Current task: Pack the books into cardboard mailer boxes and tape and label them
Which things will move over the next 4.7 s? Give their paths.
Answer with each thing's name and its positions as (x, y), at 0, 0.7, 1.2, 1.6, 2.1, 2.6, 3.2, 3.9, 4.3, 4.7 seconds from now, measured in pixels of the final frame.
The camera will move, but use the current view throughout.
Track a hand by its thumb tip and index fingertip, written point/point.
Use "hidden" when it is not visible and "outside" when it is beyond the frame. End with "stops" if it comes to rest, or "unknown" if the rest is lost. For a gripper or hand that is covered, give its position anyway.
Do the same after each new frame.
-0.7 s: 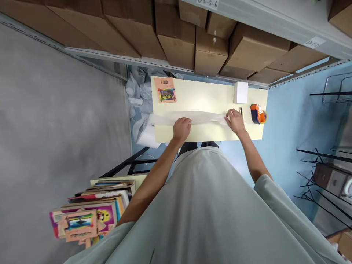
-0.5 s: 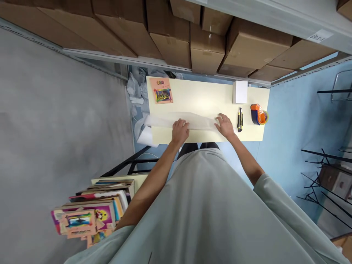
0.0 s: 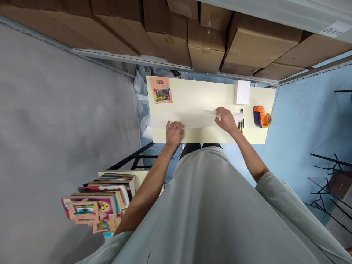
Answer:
small peach picture book: (161, 90) (161, 90) (161, 90) (161, 90) (161, 90) (157, 90) (223, 120) (221, 119) (222, 120) (220, 117)
white foam wrap strip: (195, 120) (200, 116) (199, 112) (197, 116) (192, 118) stops
left hand: (182, 130)/(185, 127) (189, 117)/(186, 109) (182, 106)/(182, 106) (193, 121)/(187, 106) (189, 129)/(181, 114) unknown
right hand: (218, 117)/(215, 113) (215, 121)/(215, 114) (210, 125)/(205, 124) (211, 127)/(216, 115) (174, 101)/(184, 96) (153, 83)/(167, 91) (223, 122)/(229, 125) (224, 121)/(229, 119) (225, 121)/(229, 121) (220, 121)/(219, 118)

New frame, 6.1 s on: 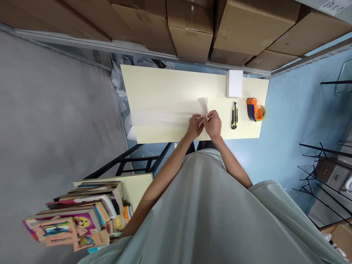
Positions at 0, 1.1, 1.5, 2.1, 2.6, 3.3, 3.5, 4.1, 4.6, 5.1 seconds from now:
small peach picture book: (204, 112) (194, 116) (206, 114) (207, 114) (208, 114) (204, 113) (190, 108) (186, 110) (206, 116) (205, 115)
white foam wrap strip: (169, 117) (160, 120) (167, 119) (168, 119) (167, 119) (165, 120) (158, 119) (158, 120) (163, 119) (162, 120)
left hand: (202, 124)/(205, 120) (184, 122)/(183, 112) (195, 122)/(193, 113) (195, 124)/(193, 113) (192, 122)/(192, 115) (188, 123)/(190, 119) (179, 123)/(183, 117) (179, 117)/(183, 114) (180, 113)/(179, 106) (181, 111)/(182, 111)
right hand: (207, 117)/(209, 117) (196, 117)/(199, 117) (207, 115)/(212, 115) (209, 116)/(213, 115) (228, 113)/(232, 110) (207, 117)/(208, 116) (186, 119)/(189, 116) (180, 121)/(185, 115) (213, 118)/(215, 119) (230, 115)/(232, 115)

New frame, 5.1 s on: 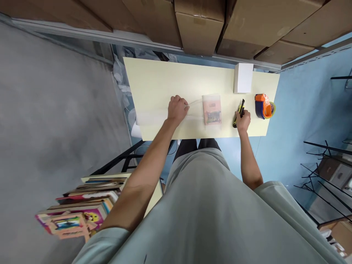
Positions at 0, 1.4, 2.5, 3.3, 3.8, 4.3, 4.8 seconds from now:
small peach picture book: (212, 111) (212, 111) (212, 111) (212, 111) (212, 111) (211, 109) (223, 114)
yellow and black utility knife: (239, 113) (198, 110) (204, 126) (202, 133) (228, 121) (239, 115) (239, 115)
left hand: (187, 106)/(187, 107) (195, 101)/(194, 103) (197, 111)/(193, 104) (196, 117)/(190, 113) (194, 117)/(191, 117) (194, 115)/(187, 103) (194, 123)/(190, 111)
right hand: (238, 112)/(239, 112) (199, 115)/(200, 115) (204, 129)/(205, 129) (203, 139)/(203, 138) (227, 125)/(227, 124) (212, 114)/(219, 110) (221, 118)/(221, 116)

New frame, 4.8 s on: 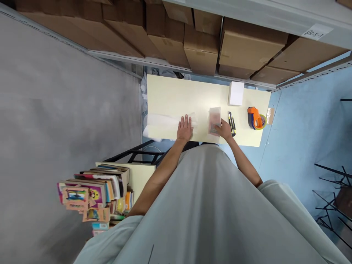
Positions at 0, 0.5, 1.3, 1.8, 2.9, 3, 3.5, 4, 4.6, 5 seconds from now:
small peach picture book: (215, 122) (208, 124) (179, 123) (175, 123) (158, 94) stops
white foam wrap strip: (168, 125) (160, 124) stops
left hand: (191, 128)/(189, 118) (184, 116)/(196, 123) (174, 127)/(176, 119) (167, 129)/(168, 116) (153, 97)/(153, 92) (151, 96)/(150, 91) (126, 130)/(128, 125) (82, 243)/(94, 223) outside outside
right hand: (214, 125)/(215, 124) (205, 130)/(207, 122) (187, 126)/(197, 115) (177, 124)/(182, 118) (159, 93)/(165, 94) (161, 93)/(169, 93) (152, 117)/(160, 114) (92, 214)/(107, 197) outside outside

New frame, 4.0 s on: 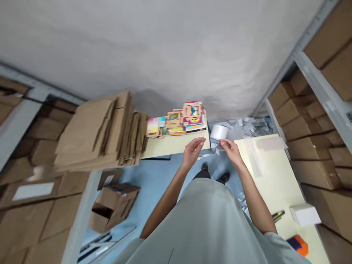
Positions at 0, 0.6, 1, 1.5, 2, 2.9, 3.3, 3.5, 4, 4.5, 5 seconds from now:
small flattened cardboard box: (85, 128) (85, 128) (85, 128) (85, 128) (81, 134) (88, 128) (85, 132) (72, 137) (81, 138) stops
left hand: (204, 142)/(204, 139) (74, 172)/(87, 171) (36, 176)/(56, 176) (15, 170)/(21, 171) (42, 156)/(41, 153) outside (8, 158)/(32, 151) (28, 160)/(37, 156) (63, 161)/(56, 153) (104, 165)/(94, 147) (96, 166)/(90, 147)
right hand: (220, 143)/(219, 142) (106, 153)/(121, 151) (71, 156)/(88, 154) (61, 149)/(80, 144) (67, 144)/(89, 138) (94, 137)/(112, 139) (88, 134)/(107, 133) (65, 139)/(81, 134) (92, 149)/(97, 142) (114, 156)/(118, 149) (103, 155)/(111, 149)

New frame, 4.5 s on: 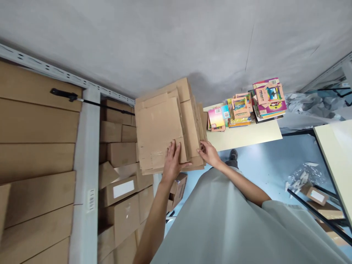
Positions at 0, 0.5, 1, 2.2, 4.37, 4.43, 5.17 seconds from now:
small flattened cardboard box: (161, 133) (161, 133) (161, 133) (161, 133) (163, 137) (164, 138) (169, 139)
right hand: (198, 150)/(198, 143) (190, 151)/(192, 143) (195, 150)/(197, 144) (195, 153)/(200, 141) (199, 150)/(200, 152) (202, 151)/(203, 153) (194, 142)/(198, 139)

